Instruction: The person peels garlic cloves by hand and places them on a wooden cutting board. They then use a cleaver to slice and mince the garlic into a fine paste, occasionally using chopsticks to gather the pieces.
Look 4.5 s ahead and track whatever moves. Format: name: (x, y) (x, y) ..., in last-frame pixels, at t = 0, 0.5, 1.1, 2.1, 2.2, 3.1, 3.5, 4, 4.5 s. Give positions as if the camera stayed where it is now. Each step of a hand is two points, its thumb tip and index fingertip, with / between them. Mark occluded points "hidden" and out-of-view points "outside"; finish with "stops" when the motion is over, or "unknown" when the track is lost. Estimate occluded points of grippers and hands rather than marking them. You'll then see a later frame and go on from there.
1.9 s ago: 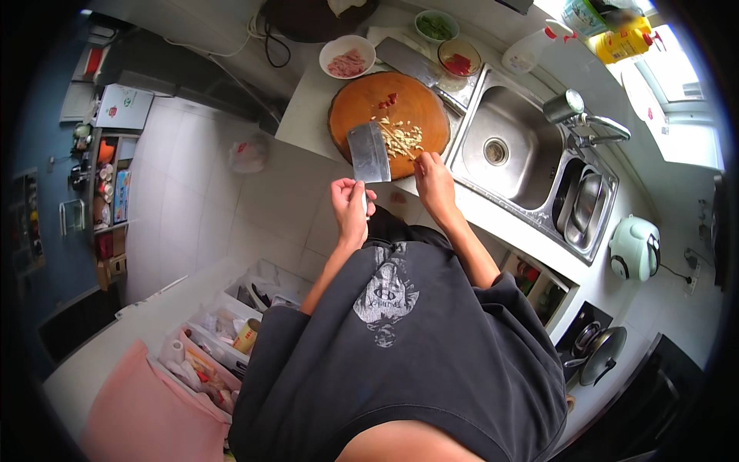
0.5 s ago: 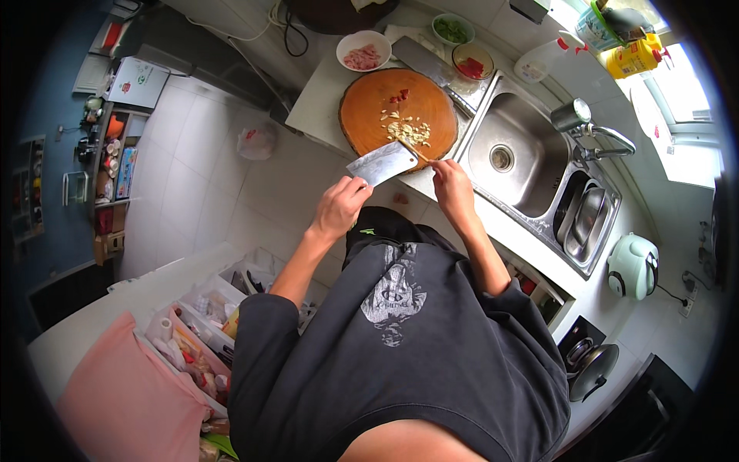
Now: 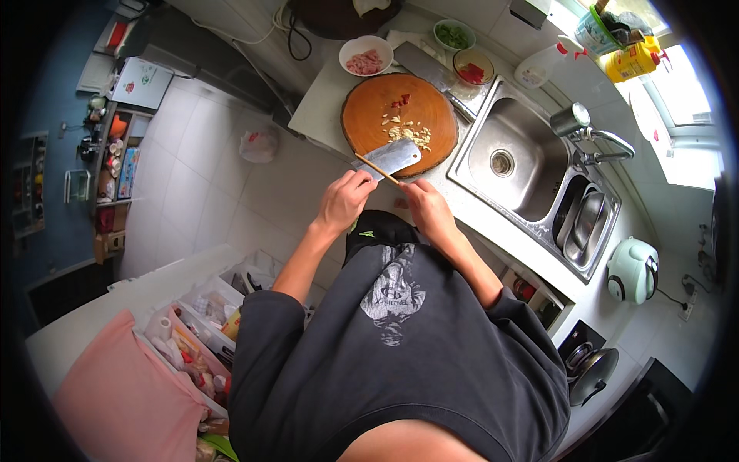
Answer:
small steel cleaver with hole in blade: (387, 161) (372, 166) (377, 157) (380, 145) (382, 143) (383, 135) (375, 158) (369, 157) (373, 169)
wooden chopsticks: (380, 170) (411, 160) (420, 148) (427, 155) (425, 161) (382, 170) (419, 150) (436, 161) (450, 135)
left hand: (368, 189)/(373, 184) (355, 195)/(361, 189) (359, 189)/(363, 185) (364, 182)/(369, 177) (365, 179)/(370, 172) (358, 171)/(358, 172) (350, 187)/(351, 188) (348, 190)/(347, 192) (360, 190)/(357, 183)
right hand: (412, 196)/(402, 185) (428, 183)/(421, 171) (440, 175)/(432, 162) (440, 181)/(437, 174) (439, 185)/(436, 176) (414, 207)/(403, 191) (440, 176)/(435, 166) (452, 184)/(449, 177) (460, 168)/(461, 156)

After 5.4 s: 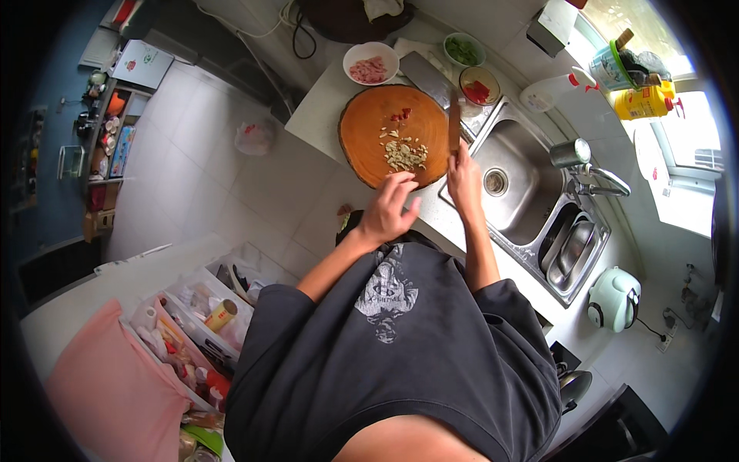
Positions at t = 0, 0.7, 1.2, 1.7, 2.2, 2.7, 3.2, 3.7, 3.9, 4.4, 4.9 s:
small steel cleaver with hole in blade: (454, 127) (431, 147) (439, 165) (414, 166) (399, 163) (385, 159) (381, 173) (388, 168) (398, 141) (417, 147) (421, 165)
left hand: (416, 198)/(415, 183) (320, 263)/(320, 267) (269, 189)/(270, 193) (276, 150)/(277, 153) (264, 166)/(264, 168) (264, 158)/(265, 160) (274, 170)/(275, 173) (296, 201)/(298, 204) (290, 219)/(292, 222) (285, 196)/(287, 199) (276, 180)/(278, 183)
right hand: (452, 154)/(454, 139) (453, 174)/(450, 156) (426, 191)/(437, 182) (396, 187)/(410, 184) (386, 181)/(397, 179) (375, 178)/(363, 182) (390, 198)/(391, 202) (417, 188)/(417, 178) (432, 161)/(427, 149) (435, 178)/(437, 164) (407, 193)/(417, 185)

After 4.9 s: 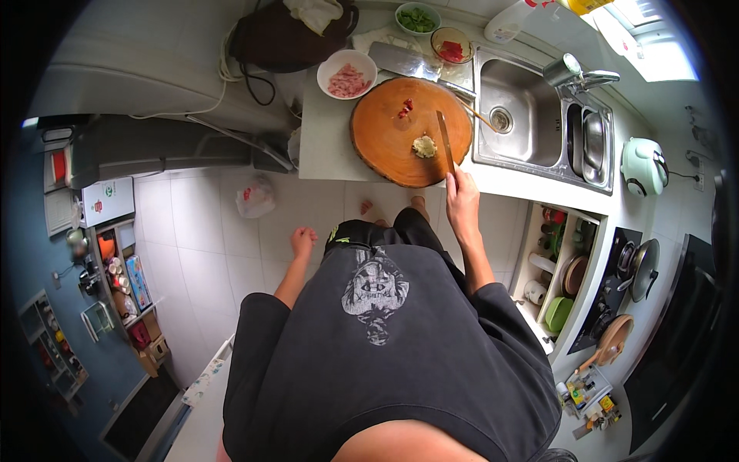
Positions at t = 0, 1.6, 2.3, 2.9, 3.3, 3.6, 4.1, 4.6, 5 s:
small steel cleaver with hole in blade: (446, 144) (417, 137) (429, 142) (431, 131) (427, 161) (430, 152) (430, 165) (429, 160) (430, 149)
left hand: (307, 227)/(311, 229) (375, 260)/(376, 260) (364, 234)/(367, 234) (373, 242)/(375, 241) (377, 235)/(379, 235) (377, 240)/(380, 240) (379, 238)/(381, 237) (398, 191)/(399, 194) (398, 185)/(401, 190)
right hand: (449, 175)/(452, 164) (453, 130)/(443, 127) (468, 149)/(447, 140) (466, 134)/(459, 125) (461, 160)/(454, 151) (467, 156)/(460, 149) (466, 167)/(458, 160) (466, 164)/(461, 158) (467, 160)/(466, 155)

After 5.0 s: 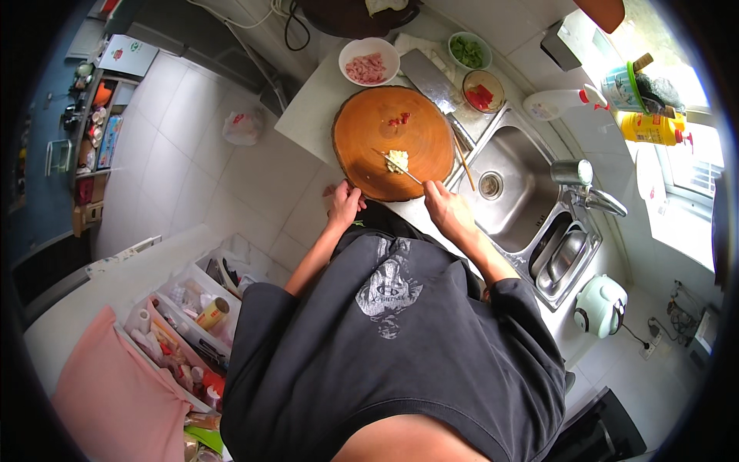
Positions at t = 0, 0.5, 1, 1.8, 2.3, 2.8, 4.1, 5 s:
small steel cleaver with hole in blade: (401, 169) (387, 184) (401, 175) (397, 176) (401, 176) (398, 182) (398, 175) (402, 169)
left hand: (358, 185)/(358, 190) (357, 191)/(358, 193) (319, 217)/(320, 217) (321, 227)/(322, 228) stops
right hand: (429, 198)/(431, 193) (415, 209)/(415, 202) (426, 201)/(426, 195) (426, 203)/(427, 198) (426, 202)/(428, 198) (424, 207)/(426, 202) (420, 203)/(422, 198) (426, 196)/(429, 194)

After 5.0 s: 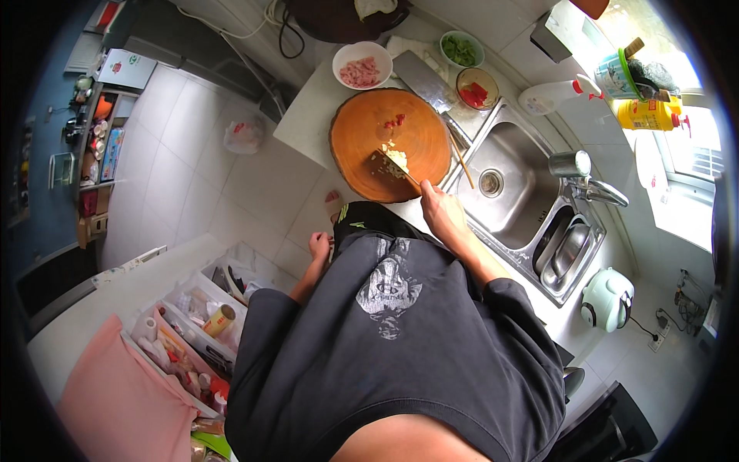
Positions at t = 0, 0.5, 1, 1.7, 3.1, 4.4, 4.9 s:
small steel cleaver with hole in blade: (400, 170) (408, 165) (417, 156) (402, 161) (395, 165) (398, 157) (392, 157)
right hand: (425, 196)/(428, 194) (430, 195)/(433, 191) (436, 187)/(440, 184) (425, 191)/(426, 187) (419, 193)/(421, 187) (420, 186)/(425, 183) (416, 189)/(418, 184)

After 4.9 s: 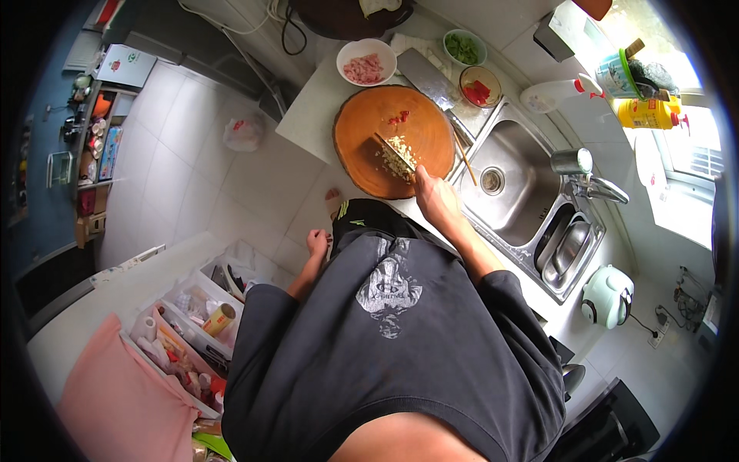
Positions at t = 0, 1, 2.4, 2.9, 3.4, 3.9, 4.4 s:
small steel cleaver with hole in blade: (396, 154) (391, 160) (412, 144) (396, 160) (387, 158) (381, 165) (387, 162)
right hand: (420, 186)/(422, 181) (416, 188)/(417, 183) (429, 176)/(434, 171) (420, 185)/(421, 180) (409, 184)/(413, 181) (403, 188)/(404, 185) (412, 188)/(413, 184)

